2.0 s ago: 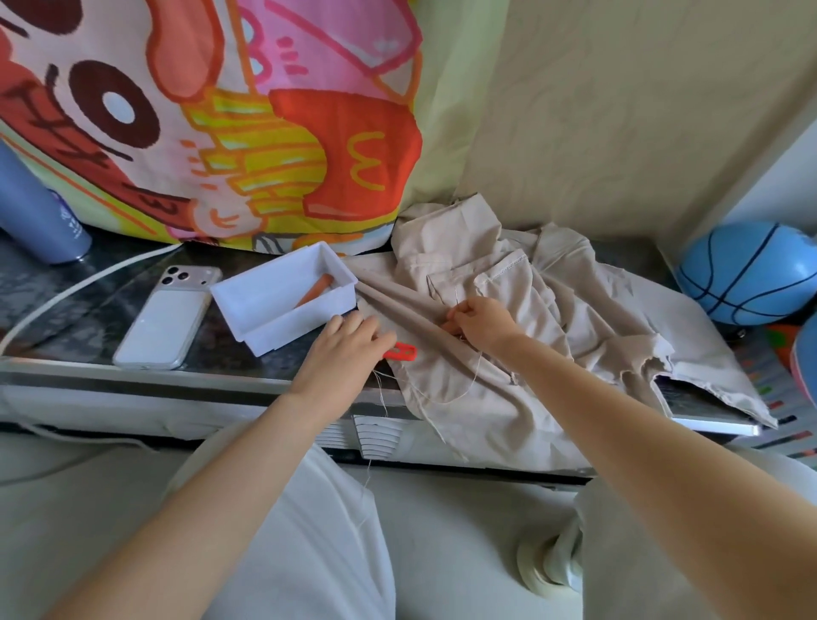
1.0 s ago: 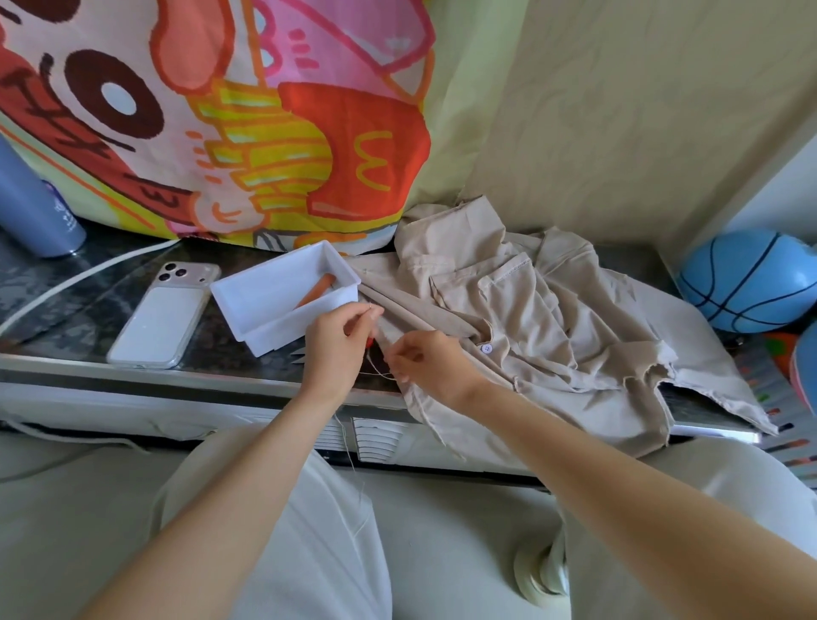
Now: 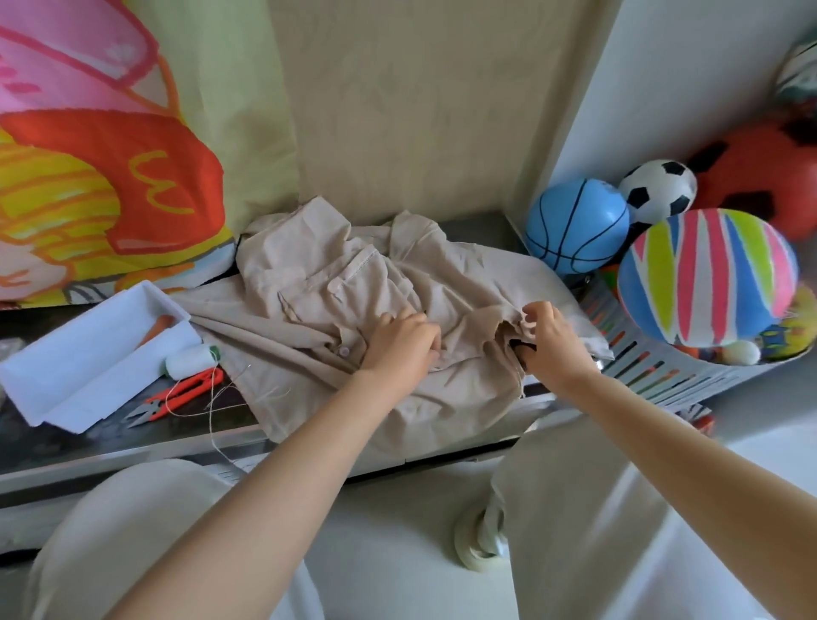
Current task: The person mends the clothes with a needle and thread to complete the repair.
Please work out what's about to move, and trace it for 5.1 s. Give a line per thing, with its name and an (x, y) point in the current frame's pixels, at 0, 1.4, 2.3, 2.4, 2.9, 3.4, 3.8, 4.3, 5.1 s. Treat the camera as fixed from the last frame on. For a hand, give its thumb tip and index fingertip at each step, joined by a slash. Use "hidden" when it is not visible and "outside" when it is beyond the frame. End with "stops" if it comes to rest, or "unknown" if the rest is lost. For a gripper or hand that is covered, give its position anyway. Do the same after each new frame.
beige shirt: (389, 326) (431, 326) (429, 324) (425, 325) (439, 327) (427, 328) (429, 327) (432, 326) (437, 323)
left hand: (440, 342)/(438, 341) (528, 343)/(525, 347) (524, 354)/(510, 369) (520, 353)/(507, 367) (517, 349)/(504, 364) (494, 366)/(473, 390) (495, 360)/(480, 375) (469, 377)/(468, 381) (430, 308)/(420, 318)
right hand: (520, 344)/(523, 314) (555, 302)/(559, 297) (564, 322)/(565, 315) (564, 328)/(560, 320) (524, 341)/(517, 334) (532, 338)/(533, 336) (546, 335)/(542, 337) (495, 391)/(478, 359) (504, 341)/(490, 343)

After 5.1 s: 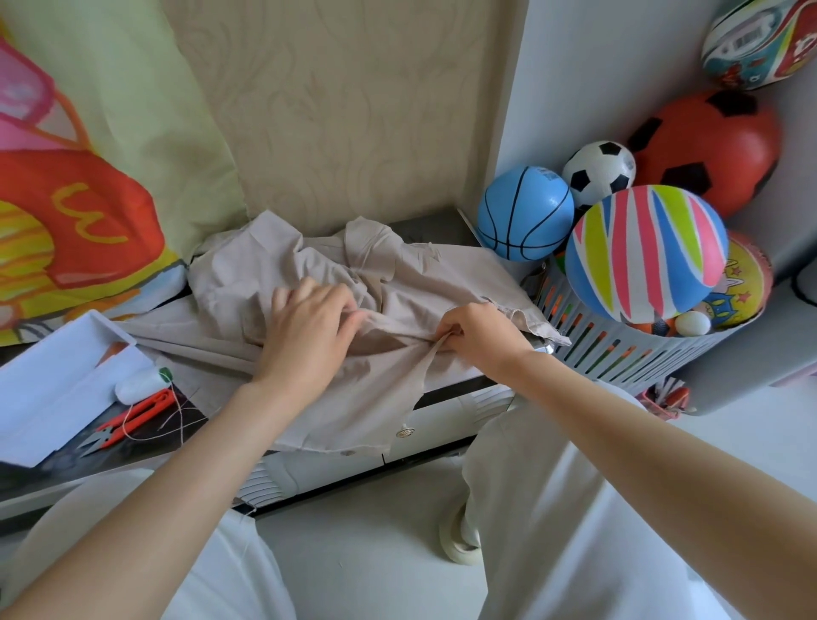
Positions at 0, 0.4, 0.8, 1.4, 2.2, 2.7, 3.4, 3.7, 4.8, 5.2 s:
beige shirt: (345, 326) (345, 325) (344, 323) (343, 315) (341, 322) (339, 326) (329, 317) (329, 313) stops
left hand: (361, 310)/(350, 321) (326, 331)/(342, 315) (380, 331)/(364, 331) (385, 318)/(378, 326) (393, 349)/(388, 354) (408, 368)/(394, 367) (330, 355)/(335, 339) (321, 327)/(306, 348) (315, 355)/(327, 362) (348, 369)/(344, 369)
right hand: (447, 335)/(435, 338) (456, 337)/(444, 341) (467, 339)/(446, 340) (464, 326)/(441, 309) (421, 390)/(431, 397) (405, 354)/(417, 356) (390, 325)/(382, 331) (391, 312)/(394, 326) (365, 331)/(375, 341) (373, 334)/(382, 350)

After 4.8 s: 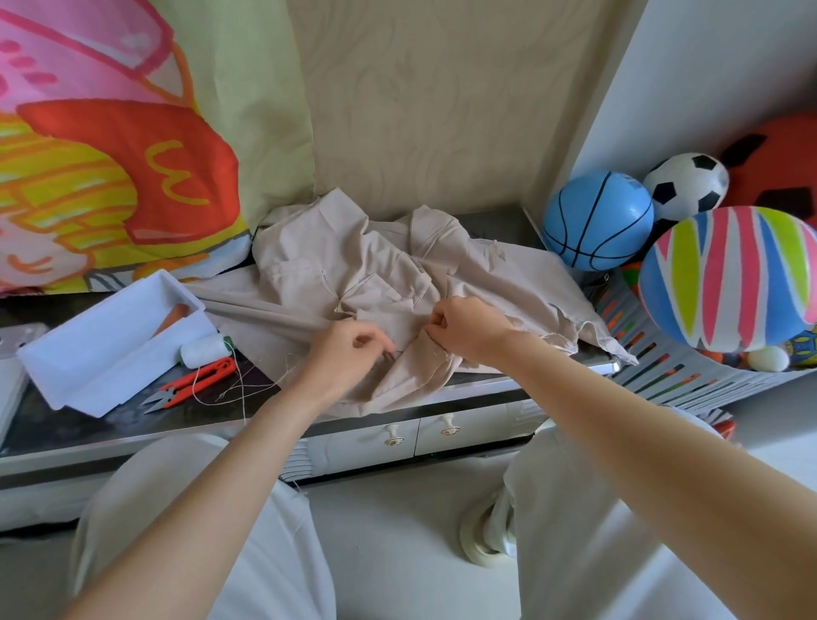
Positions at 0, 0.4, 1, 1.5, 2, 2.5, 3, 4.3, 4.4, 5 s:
left hand: (380, 343)/(394, 351) (411, 361)/(406, 361) (375, 340)/(388, 348) (370, 322)/(380, 314) (377, 345)/(387, 363) (372, 336)/(386, 335) (354, 308)/(362, 321) (272, 328)/(275, 305) (300, 315)/(306, 278) (408, 321)/(405, 325)
right hand: (430, 324)/(437, 335) (436, 328)/(443, 346) (402, 314)/(404, 314) (378, 317)/(384, 310) (390, 335)/(399, 328) (395, 343)/(396, 324) (381, 325)/(388, 331) (426, 337)/(421, 342) (425, 336)/(421, 342) (455, 332)/(452, 336)

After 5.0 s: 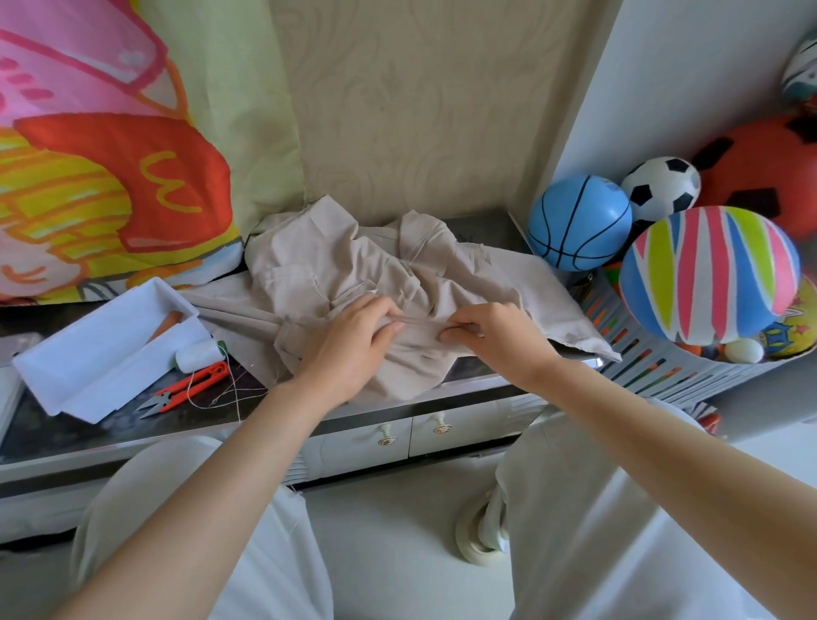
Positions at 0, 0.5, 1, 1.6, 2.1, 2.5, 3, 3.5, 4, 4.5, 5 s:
beige shirt: (389, 303) (392, 303) (397, 309) (398, 312) (400, 311) (401, 308) (402, 309) (393, 308) (366, 308) (347, 318) (349, 323)
left hand: (398, 322)/(395, 325) (376, 314)/(373, 329) (372, 334)/(351, 369) (462, 353)/(459, 344) (444, 331)/(437, 343) (437, 340)/(427, 359) (468, 337)/(457, 351) (408, 342)/(403, 351) (343, 336)/(348, 349) (300, 354)/(303, 349) (186, 369)/(178, 369)
right hand: (443, 331)/(440, 335) (461, 346)/(459, 341) (473, 341)/(466, 350) (465, 346)/(461, 352) (499, 343)/(491, 342) (476, 342)/(475, 345) (481, 333)/(476, 336) (444, 334)/(444, 344) (408, 330)/(414, 345) (319, 309)/(301, 299) (299, 340)/(284, 344)

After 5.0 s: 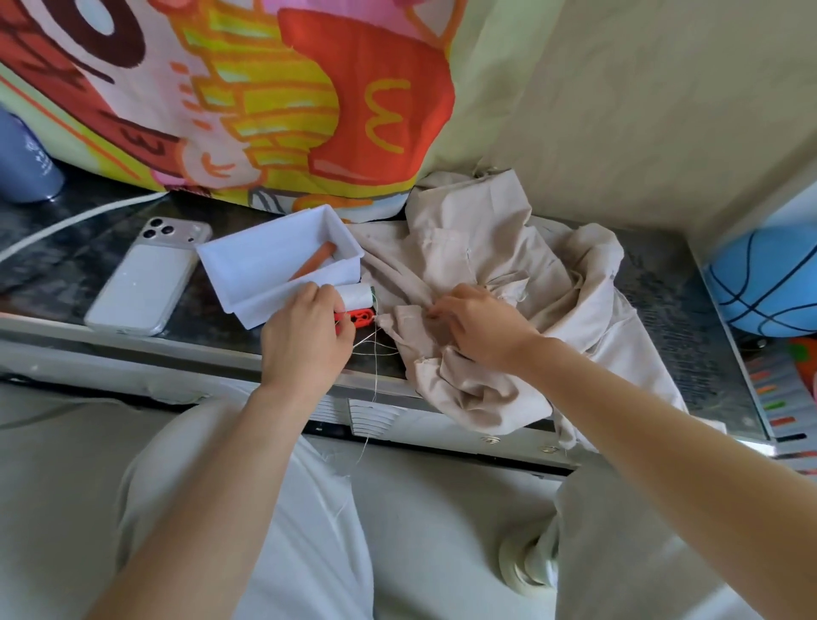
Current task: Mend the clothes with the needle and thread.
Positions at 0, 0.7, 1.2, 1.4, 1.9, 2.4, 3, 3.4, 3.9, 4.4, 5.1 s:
beige shirt: (511, 313) (519, 319) (519, 319) (519, 319) (519, 319) (519, 319) (520, 314) (521, 306) (526, 309) (528, 310) (540, 314)
needle with white thread: (375, 350) (375, 350) (379, 349) (376, 335) (380, 320) (460, 326) (557, 380) (533, 418) (589, 354) (611, 382) (621, 383)
left hand: (342, 307)/(334, 304) (361, 325)/(354, 325) (350, 330)/(347, 338) (351, 319)/(347, 322) (364, 314)/(366, 317) (432, 338)/(451, 355) (487, 344)/(492, 345) (510, 353)/(524, 334) (550, 367)/(570, 363) (586, 369)/(589, 371) (611, 381)/(618, 385)
right hand: (449, 313)/(427, 310) (386, 337)/(369, 323) (399, 337)/(378, 327) (394, 322)/(386, 322) (391, 299)/(382, 313) (492, 289)/(482, 299) (538, 341)/(549, 339) (534, 382)/(536, 364) (587, 376)/(578, 370) (620, 382)/(606, 374) (655, 400)/(627, 381)

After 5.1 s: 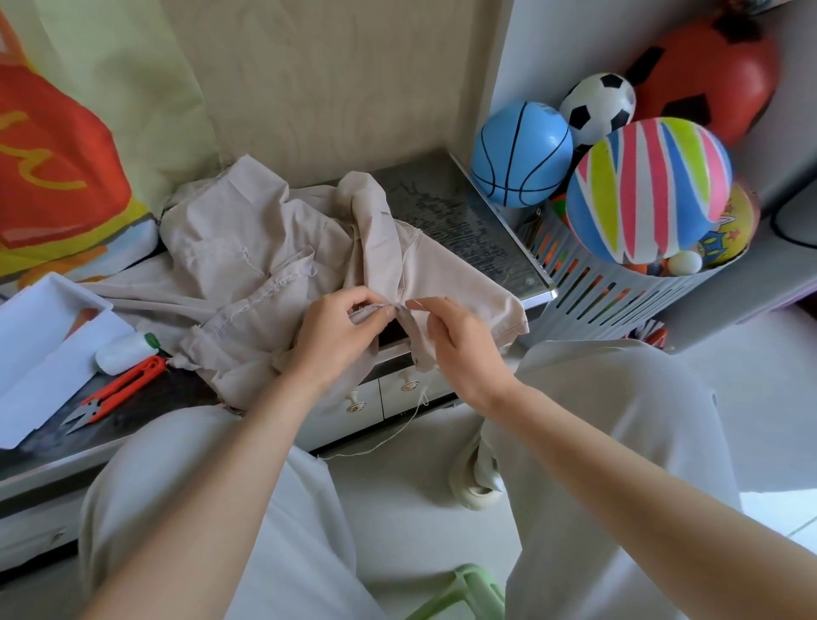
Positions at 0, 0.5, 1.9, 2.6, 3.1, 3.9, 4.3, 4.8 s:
needle with white thread: (402, 306) (403, 318) (402, 317) (401, 311) (413, 315) (408, 310) (405, 309) (451, 241)
left hand: (394, 308)/(399, 308) (390, 308)/(389, 312) (384, 309)/(385, 310) (395, 315)/(402, 313) (400, 318)/(406, 309) (393, 311)/(399, 308) (395, 317)/(405, 313) (402, 332)/(410, 326)
right hand: (422, 307)/(406, 301) (419, 331)/(411, 341) (413, 329)/(407, 338) (410, 313)/(404, 323) (427, 331)/(399, 317) (411, 326)/(417, 310) (410, 293)/(412, 340) (441, 251)/(425, 262)

